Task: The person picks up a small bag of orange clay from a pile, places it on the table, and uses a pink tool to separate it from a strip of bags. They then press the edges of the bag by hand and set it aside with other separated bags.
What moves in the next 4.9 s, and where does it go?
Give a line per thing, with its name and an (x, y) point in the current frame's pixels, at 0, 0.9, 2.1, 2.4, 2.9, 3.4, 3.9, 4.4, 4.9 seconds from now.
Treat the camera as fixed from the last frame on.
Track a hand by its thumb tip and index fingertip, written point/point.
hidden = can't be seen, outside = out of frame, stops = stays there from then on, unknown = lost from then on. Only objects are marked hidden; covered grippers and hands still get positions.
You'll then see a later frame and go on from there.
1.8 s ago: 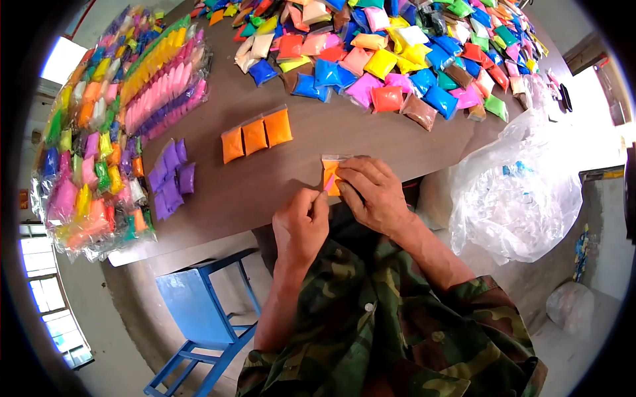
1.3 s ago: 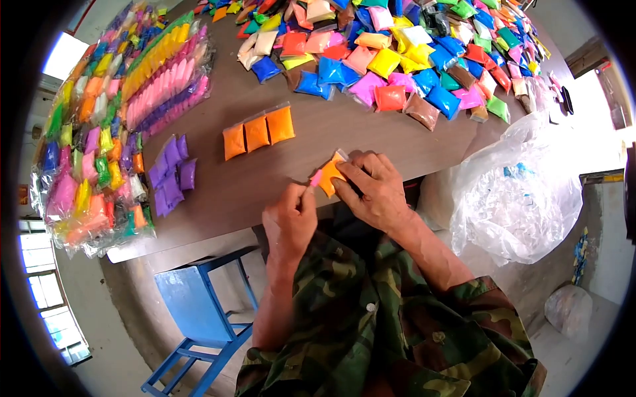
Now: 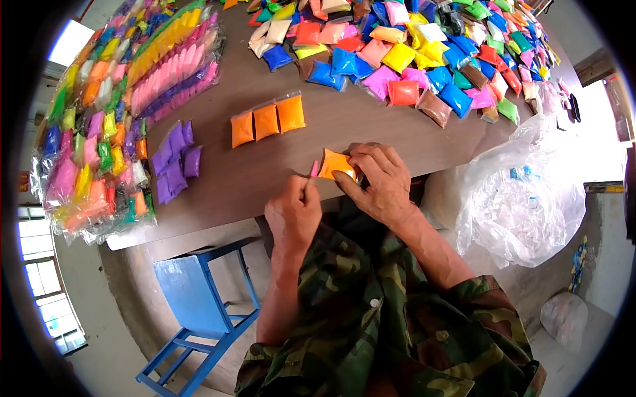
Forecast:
pink plastic clay tool: (313, 176) (302, 176) (326, 166) (313, 165) (319, 160) (322, 183) (315, 173) (322, 176) (327, 182)
left hand: (311, 182)/(307, 188) (300, 182)/(296, 188) (323, 173)/(319, 175) (310, 171)/(307, 173) (316, 164)/(311, 168) (319, 189)/(313, 191) (309, 180)/(306, 183) (319, 183)/(313, 189) (320, 189)/(316, 193)
right hand: (343, 176)/(354, 162) (351, 170)/(353, 154) (359, 157)/(360, 150) (362, 159)/(359, 150) (362, 169)/(361, 153) (354, 192)/(358, 177) (346, 180)/(346, 165) (342, 178)/(348, 161) (343, 189)/(344, 168)

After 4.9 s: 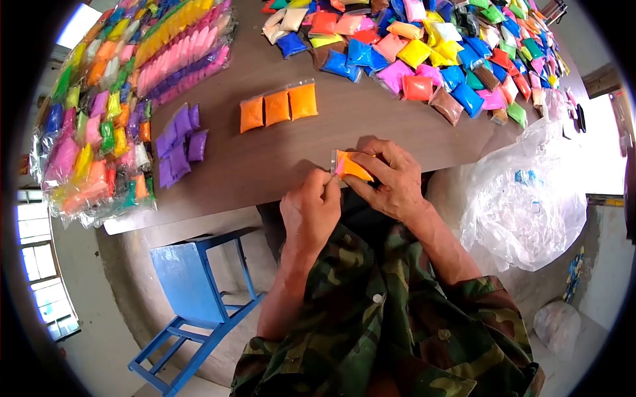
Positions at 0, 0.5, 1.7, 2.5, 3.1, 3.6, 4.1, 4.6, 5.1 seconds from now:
pink plastic clay tool: (338, 172) (319, 169) (219, 158) stops
small bag of orange clay: (352, 166) (351, 166) (349, 159) (309, 99) (271, 104) (267, 111) (270, 107) (275, 108) (275, 108)
left hand: (330, 179)/(326, 182) (315, 174)/(312, 180) (219, 162)/(218, 168) (221, 164)/(216, 167) stops
right hand: (353, 179)/(356, 158) (350, 178)/(357, 157) (350, 179)/(349, 156) (304, 100)/(303, 93) (259, 113)/(254, 98) (248, 127)/(238, 116) (248, 136)/(237, 123) (292, 123)/(288, 106) (501, 62)/(498, 61)

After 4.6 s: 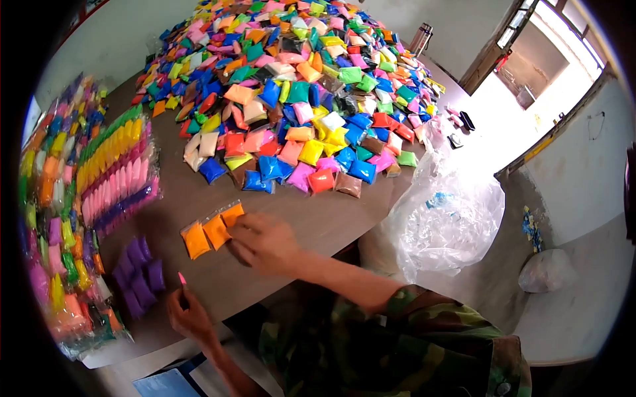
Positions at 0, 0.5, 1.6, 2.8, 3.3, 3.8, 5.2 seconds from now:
right hand: (238, 243)/(232, 231) (381, 125)/(378, 125) (371, 126)/(374, 123) (417, 111)/(416, 107) (377, 107)/(378, 97) (342, 114)/(330, 104) (367, 94)/(376, 93)

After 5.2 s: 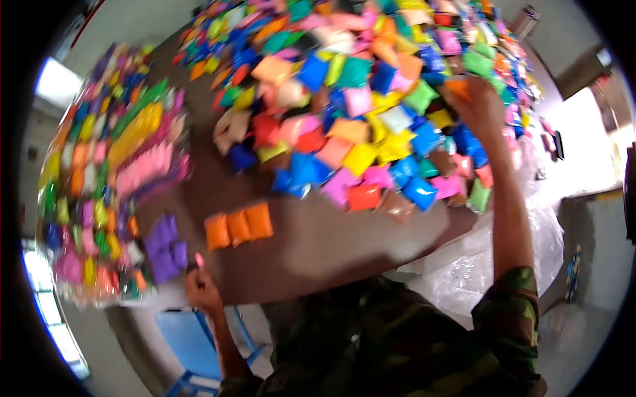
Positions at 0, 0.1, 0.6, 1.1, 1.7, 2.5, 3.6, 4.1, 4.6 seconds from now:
pink plastic clay tool: (200, 264) (200, 264) (202, 261) (202, 260) (201, 269) (205, 276) stops
small bag of orange clay: (457, 90) (465, 93) (304, 262) (294, 260) (285, 271) (287, 270) (283, 275) (277, 271) (277, 269)
left hand: (200, 269)/(200, 272) (199, 268)/(201, 274) (200, 269)/(200, 272) (200, 270)/(199, 270) (197, 280)/(193, 276) (280, 275)/(281, 271) (273, 270)/(274, 266) (277, 274)/(278, 272) (282, 277)/(282, 271)
right hand: (451, 90)/(464, 89) (451, 96)/(458, 92) (300, 253)/(290, 255) (295, 253)/(283, 258) (288, 276)/(277, 259) (288, 273)/(282, 266) (284, 276)/(277, 267) (281, 274)/(279, 266) (282, 270)/(282, 263)

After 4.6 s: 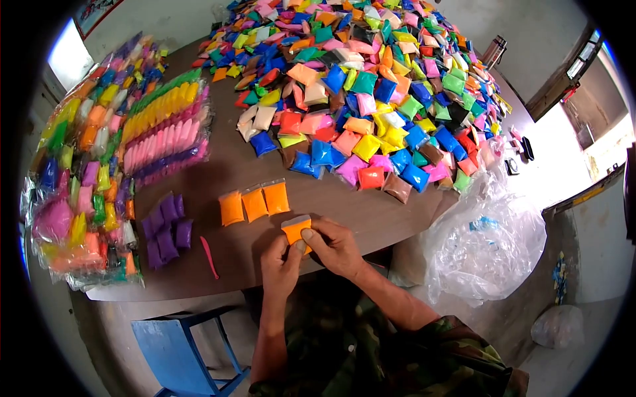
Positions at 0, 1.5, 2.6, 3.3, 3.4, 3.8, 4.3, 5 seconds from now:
small bag of orange clay: (298, 234) (300, 238) (307, 233) (307, 234) (306, 235) (304, 243) (302, 247) (299, 236)
left hand: (303, 242)/(300, 241) (291, 240)/(293, 237) (308, 245)/(304, 240) (301, 240)/(300, 236) (301, 241)/(299, 237) (300, 238)/(299, 233) (287, 234)/(288, 237) (296, 238)/(295, 238)

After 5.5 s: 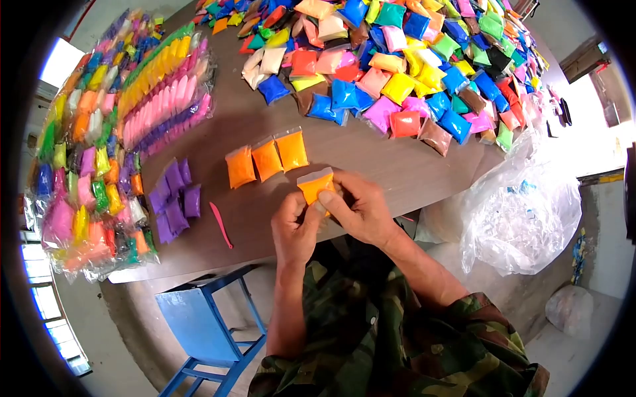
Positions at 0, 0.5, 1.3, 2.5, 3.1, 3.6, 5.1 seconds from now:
small bag of orange clay: (317, 190) (322, 191) (317, 197) (309, 206) (310, 218) (296, 209) (309, 205)
left hand: (322, 201)/(318, 199) (325, 205)/(322, 197) (311, 200)/(310, 198) (312, 201)/(306, 191) (307, 217)/(302, 211) (290, 208)/(288, 209) (301, 211)/(297, 199)
right hand: (327, 191)/(325, 180) (327, 191)/(323, 185) (324, 198)/(321, 190) (324, 206)/(318, 196) (315, 215)/(310, 206) (302, 205)/(302, 201) (314, 206)/(310, 194)

